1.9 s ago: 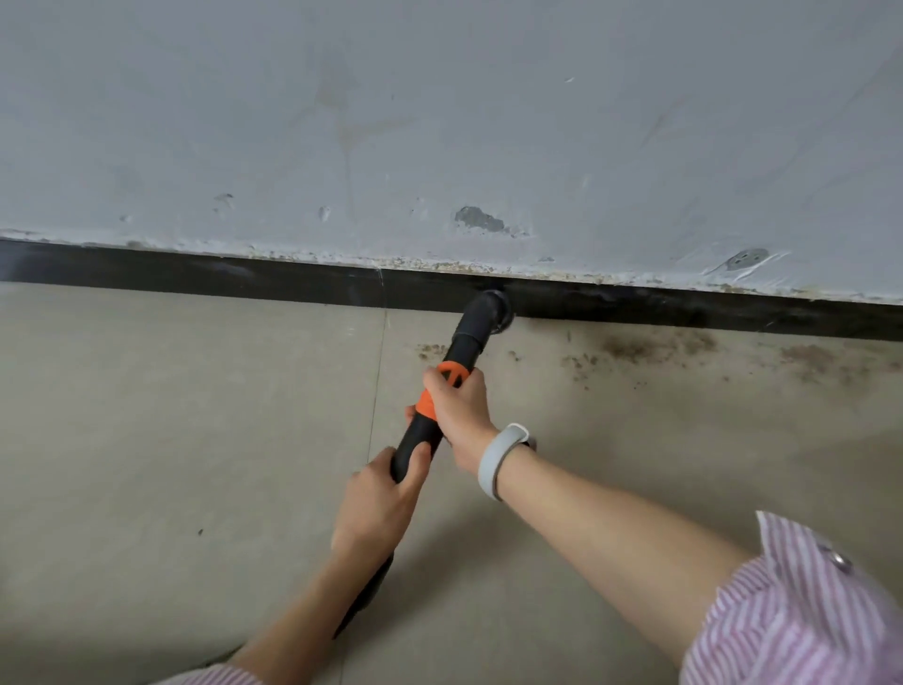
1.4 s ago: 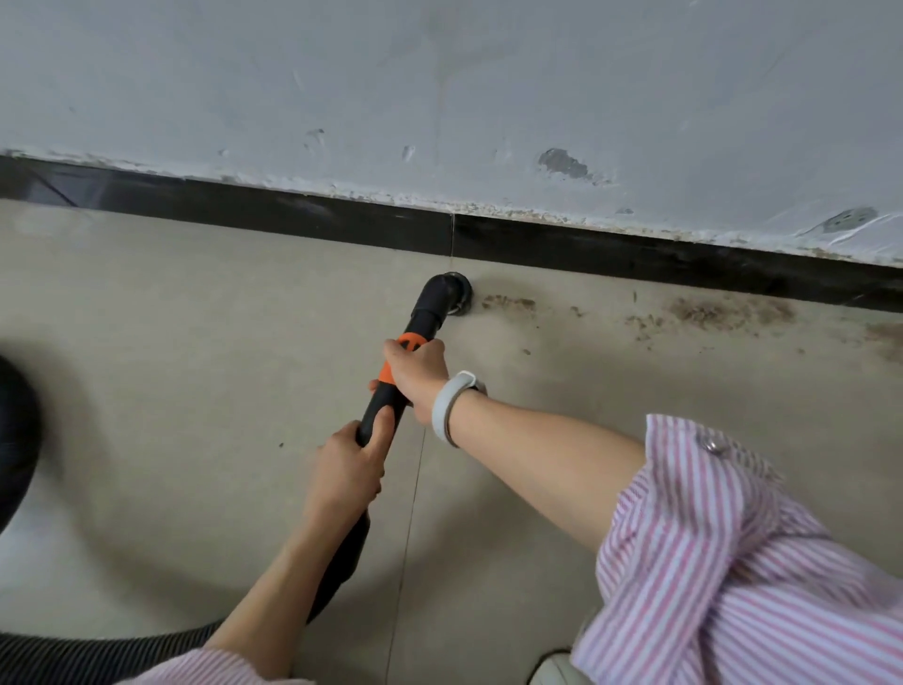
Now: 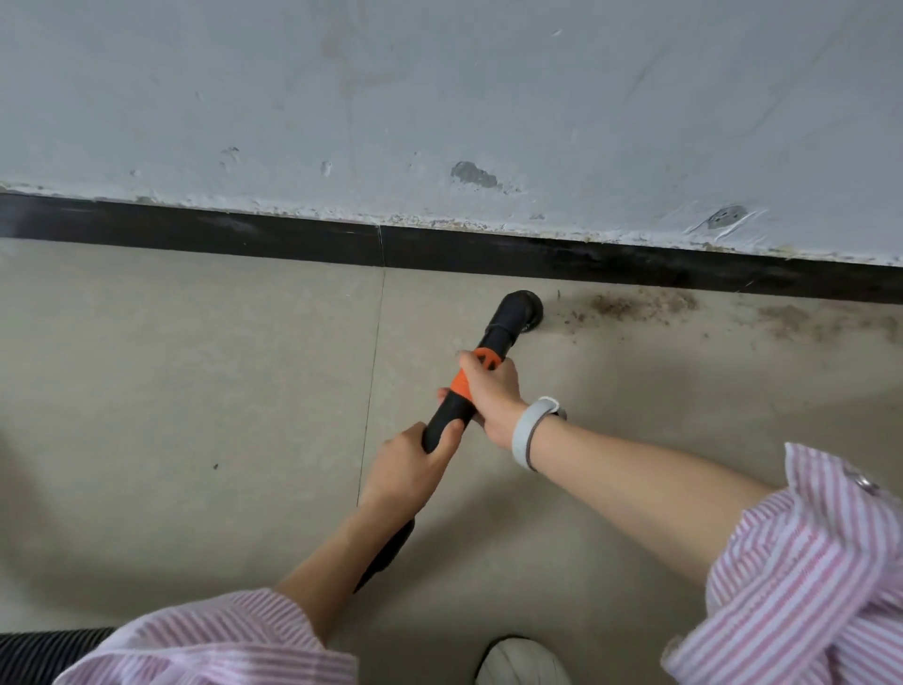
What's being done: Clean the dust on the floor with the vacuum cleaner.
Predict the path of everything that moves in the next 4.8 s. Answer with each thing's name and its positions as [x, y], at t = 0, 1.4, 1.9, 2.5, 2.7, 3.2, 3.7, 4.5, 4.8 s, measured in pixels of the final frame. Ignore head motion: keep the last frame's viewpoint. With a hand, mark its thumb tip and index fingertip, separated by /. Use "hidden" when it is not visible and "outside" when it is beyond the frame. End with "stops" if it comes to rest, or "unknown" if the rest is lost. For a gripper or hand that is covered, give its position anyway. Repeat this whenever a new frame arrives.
black vacuum hose with orange-collared nozzle: [476, 370] [460, 412] [308, 462] [489, 392] [523, 366] [519, 339] [610, 334] [663, 323] [545, 348]
left hand: [459, 419]/[439, 454] [434, 458]/[405, 501] [281, 525]/[251, 570] [464, 434]/[438, 471] [498, 406]/[473, 445] [508, 374]/[500, 418] [599, 366]/[584, 404] [654, 349]/[626, 382] [534, 388]/[514, 431]
right hand: [461, 357]/[472, 361] [441, 400]/[450, 404] [282, 442]/[303, 451] [471, 374]/[474, 386] [505, 352]/[508, 359] [505, 329]/[515, 338] [596, 326]/[601, 333] [653, 310]/[647, 321] [532, 336]/[531, 343]

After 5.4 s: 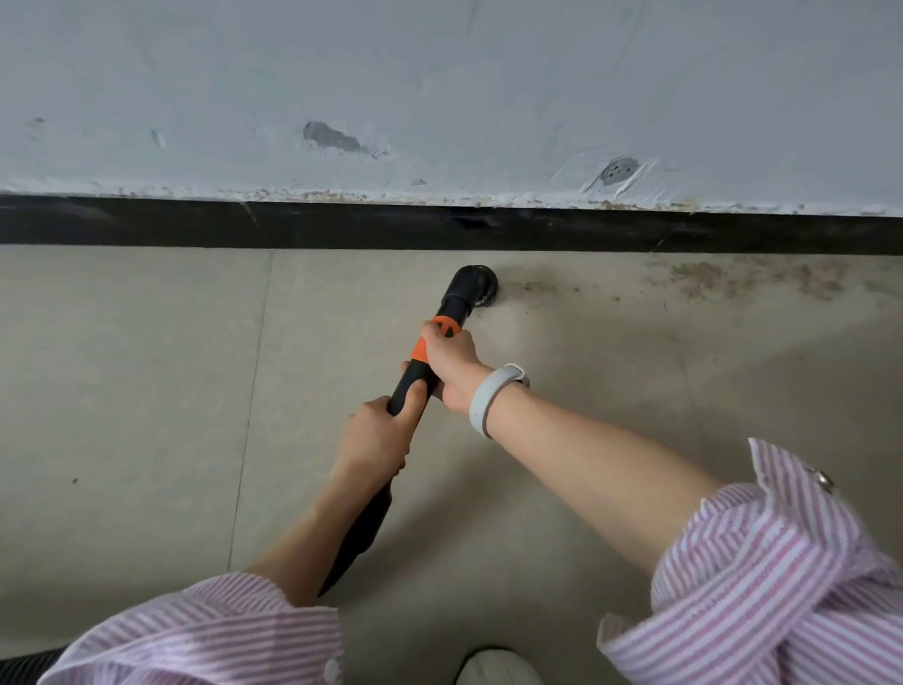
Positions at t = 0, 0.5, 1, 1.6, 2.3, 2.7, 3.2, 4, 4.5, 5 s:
black vacuum hose with orange-collared nozzle: [436, 338] [524, 316] [599, 310] [389, 359] [503, 352] [580, 356] [585, 407] [614, 364] hidden hidden
left hand: [420, 378]/[408, 428] [510, 350]/[489, 393] [583, 339]/[556, 379] [368, 406]/[356, 456] [482, 390]/[459, 436] [563, 390]/[536, 428] [558, 432]/[520, 469] [582, 402]/[532, 457] unknown
right hand: [425, 327]/[434, 337] [513, 306]/[515, 318] [584, 298]/[582, 313] [378, 346]/[387, 355] [493, 340]/[496, 352] [571, 344]/[568, 359] [577, 392]/[569, 405] [592, 345]/[588, 369] unknown

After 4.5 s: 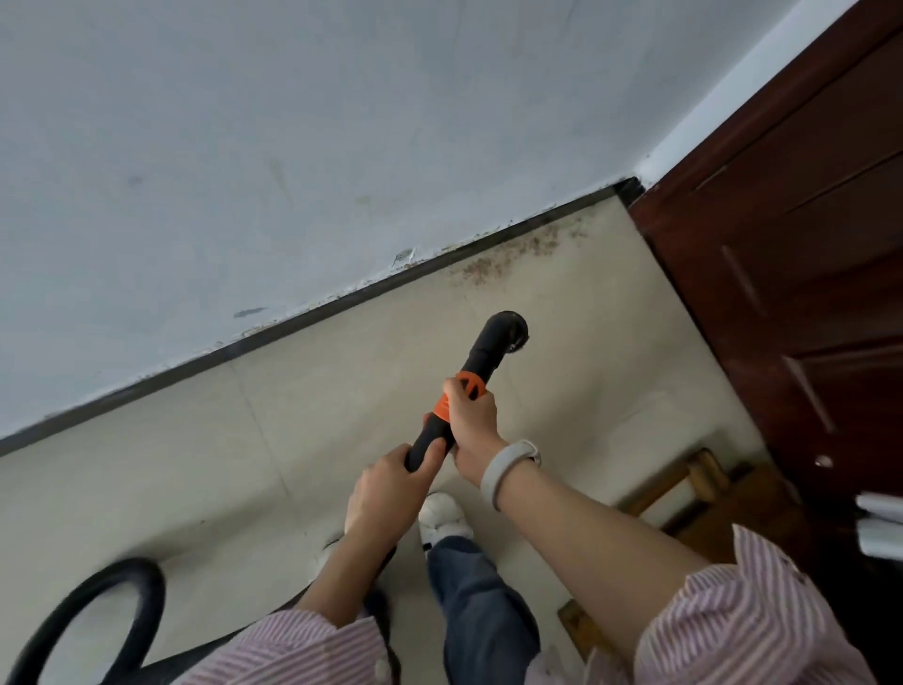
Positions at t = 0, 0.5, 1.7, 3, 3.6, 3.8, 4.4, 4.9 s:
black vacuum hose with orange-collared nozzle: [459, 395] [542, 361] [505, 283] [481, 308] [504, 294] [512, 289] [539, 273] [565, 257]
left hand: [438, 439]/[425, 475] [523, 413]/[497, 455] [516, 305]/[515, 329] [490, 329]/[487, 346] [509, 315]/[502, 331] [516, 310]/[509, 326] [539, 293]/[530, 306] [564, 276]/[552, 289]
right hand: [444, 388]/[449, 393] [520, 346]/[523, 353] [493, 284]/[494, 291] [472, 310]/[471, 311] [493, 295]/[492, 297] [501, 291]/[499, 292] [527, 272]/[525, 275] [552, 254]/[552, 261]

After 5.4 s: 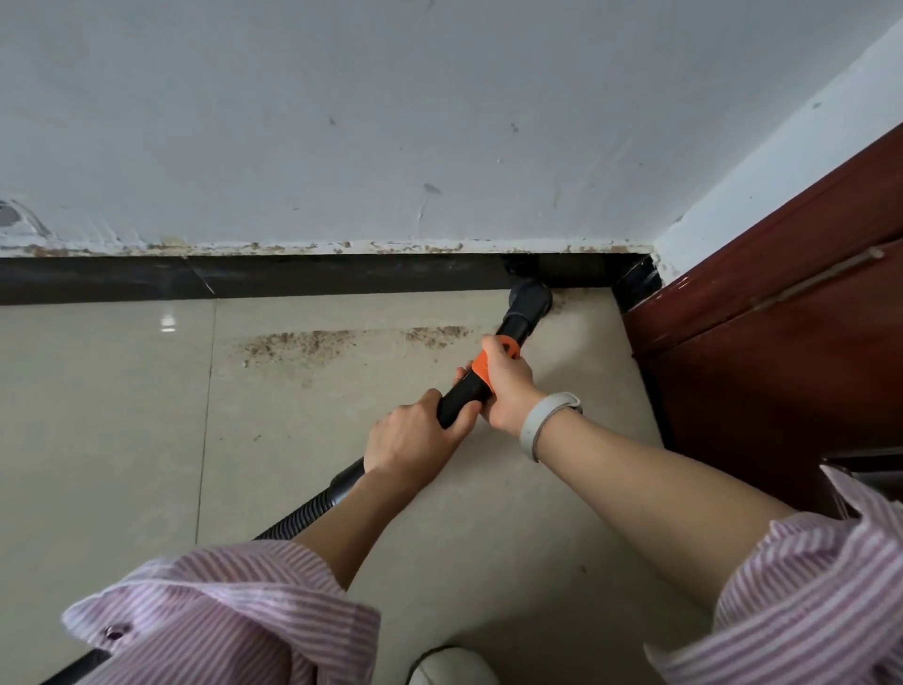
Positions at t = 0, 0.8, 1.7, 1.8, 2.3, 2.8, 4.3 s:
black vacuum hose with orange-collared nozzle: [494, 359] [135, 464] [206, 448] [221, 448] [297, 430] [378, 411] [575, 353]
left hand: [471, 399]/[438, 420] [114, 544]/[101, 601] [182, 513]/[165, 562] [199, 514]/[179, 564] [277, 485]/[256, 529] [358, 462]/[335, 501] [566, 386]/[535, 408]
right hand: [474, 343]/[476, 356] [104, 460]/[140, 459] [177, 441]/[201, 445] [196, 441]/[216, 448] [278, 412]/[287, 431] [356, 392]/[365, 410] [556, 336]/[554, 352]

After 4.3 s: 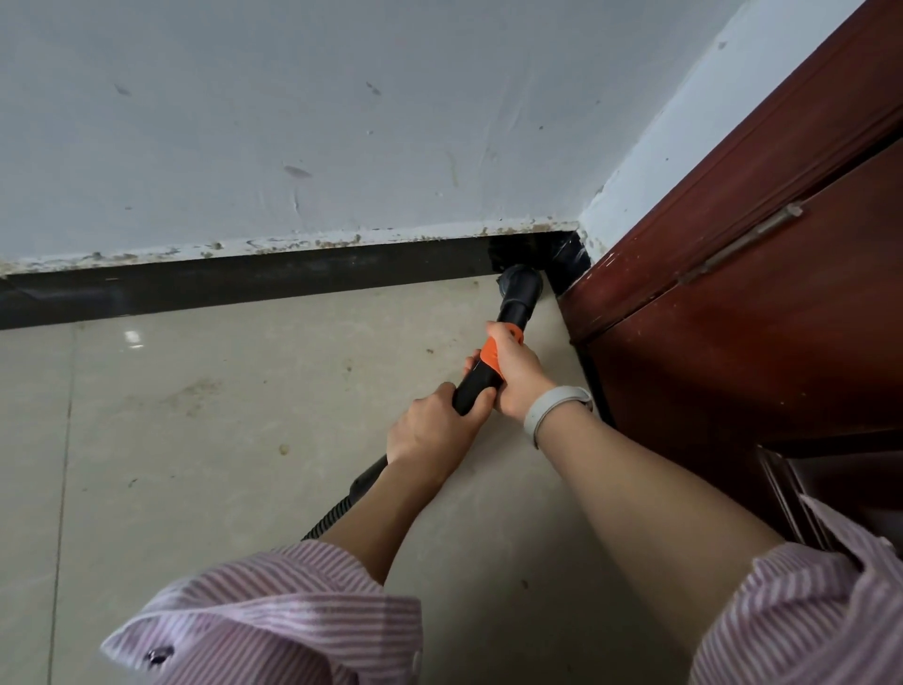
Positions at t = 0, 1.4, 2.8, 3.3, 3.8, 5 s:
black vacuum hose with orange-collared nozzle: [498, 347] [375, 448] [288, 466] [17, 569] [12, 532] outside
left hand: [487, 386]/[457, 413] [357, 509]/[328, 535] [258, 541]/[232, 584] outside outside outside
right hand: [478, 331]/[479, 347] [354, 423]/[362, 443] [265, 451]/[272, 467] outside/[44, 557] outside/[34, 528] outside

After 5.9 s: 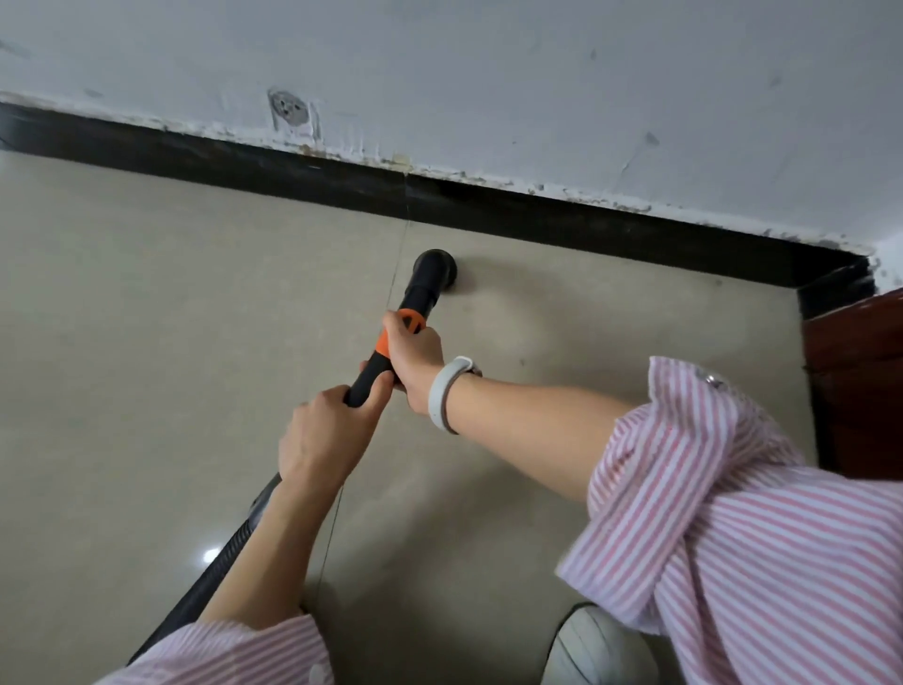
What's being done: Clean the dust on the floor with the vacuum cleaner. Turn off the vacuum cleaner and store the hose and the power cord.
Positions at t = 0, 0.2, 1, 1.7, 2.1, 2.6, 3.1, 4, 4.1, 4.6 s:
black vacuum hose with orange-collared nozzle: [399, 332] [470, 363] [729, 459] [744, 334] [636, 322] [472, 313] hidden hidden hidden hidden
left hand: [386, 372]/[355, 424] [448, 399]/[410, 444] [705, 486]/[647, 493] [727, 358]/[669, 361] [615, 348]/[564, 352] [451, 375]/[412, 431] unknown
right hand: [380, 316]/[384, 339] [452, 342]/[450, 367] [716, 440]/[699, 455] [735, 308]/[709, 330] [622, 297]/[607, 319] [438, 297]/[450, 314] unknown

